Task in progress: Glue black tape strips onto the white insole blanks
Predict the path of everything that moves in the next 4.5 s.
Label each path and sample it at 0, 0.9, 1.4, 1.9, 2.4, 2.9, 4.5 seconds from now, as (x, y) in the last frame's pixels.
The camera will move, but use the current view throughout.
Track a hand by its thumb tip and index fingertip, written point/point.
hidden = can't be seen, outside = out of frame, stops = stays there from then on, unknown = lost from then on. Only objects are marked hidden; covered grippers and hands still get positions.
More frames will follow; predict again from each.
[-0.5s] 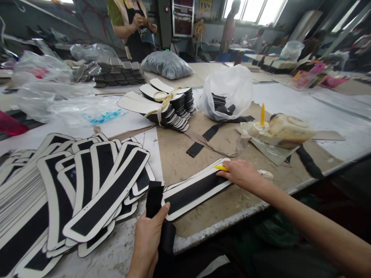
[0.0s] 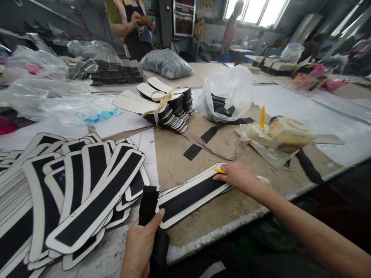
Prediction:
yellow-handled glue brush: (237, 175) (233, 168) (251, 179) (260, 210) (261, 203) (260, 202) (236, 226)
bunch of black tape strips: (152, 218) (152, 218) (127, 239) (125, 256) (136, 232) (139, 237) outside
white insole blank: (192, 197) (195, 201) (187, 218) (201, 243) (204, 223) (203, 221) (75, 194)
black tape strip: (192, 197) (197, 192) (199, 193) (205, 210) (199, 208) (199, 208) (93, 185)
left hand: (164, 208)/(159, 219) (163, 209)/(158, 218) (145, 223)/(146, 215) (146, 244)/(145, 247) (158, 228)/(155, 223) (162, 229)/(157, 231) (59, 248)/(68, 250)
right hand: (215, 177)/(223, 175) (222, 172)/(230, 175) (230, 179)/(240, 183) (245, 193)/(251, 200) (248, 185)/(251, 197) (240, 191)/(247, 198) (224, 222)/(214, 207)

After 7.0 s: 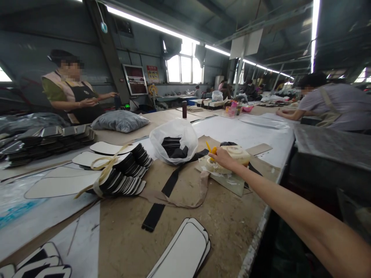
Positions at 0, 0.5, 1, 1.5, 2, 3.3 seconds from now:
yellow-handled glue brush: (213, 153) (222, 150) (239, 167) outside (183, 276) outside
right hand: (208, 153)/(211, 155) (218, 149)/(218, 151) (230, 161)/(231, 165) outside (175, 273)/(181, 267) outside

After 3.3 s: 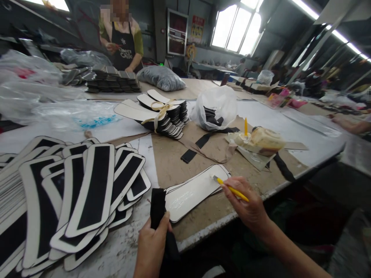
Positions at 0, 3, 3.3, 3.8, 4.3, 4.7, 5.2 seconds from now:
yellow-handled glue brush: (231, 189) (207, 229) (217, 245) (218, 231) (228, 221) (217, 234) (221, 223)
bunch of black tape strips: (161, 219) (156, 237) (161, 252) (148, 263) outside (127, 264) (135, 267)
black tape strip: hidden hidden (190, 239) (184, 223) (201, 221) (195, 228) (212, 237)
left hand: (171, 211)/(168, 230) (174, 225)/(172, 222) (172, 232)/(174, 237) (151, 241)/(161, 240) (128, 253)/(132, 253) (148, 261)/(150, 237) (163, 270)/(164, 258)
right hand: (225, 191)/(221, 187) (200, 244)/(199, 246) (196, 238)/(197, 239) (199, 217)/(202, 221) (220, 201)/(218, 193) (196, 217)/(195, 219) (203, 216)/(203, 221)

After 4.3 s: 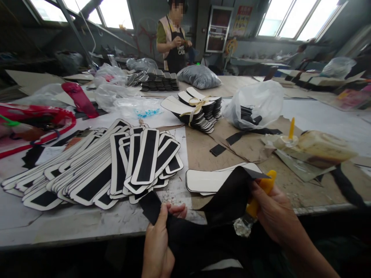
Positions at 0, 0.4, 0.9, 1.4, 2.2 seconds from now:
yellow-handled glue brush: (255, 202) (243, 207) (247, 204) (236, 186) (201, 171)
bunch of black tape strips: (163, 219) (172, 203) (176, 207) (173, 197) (182, 189)
black tape strip: (227, 197) (222, 198) (236, 212) (234, 202) (221, 194)
left hand: (168, 203)/(170, 205) (186, 204)/(185, 195) (196, 215)/(195, 212) (186, 183)/(179, 190) (190, 173)/(185, 182)
right hand: (250, 183)/(247, 179) (225, 189)/(223, 193) (230, 194)/(229, 199) (222, 183)/(228, 192) (196, 173)/(198, 177)

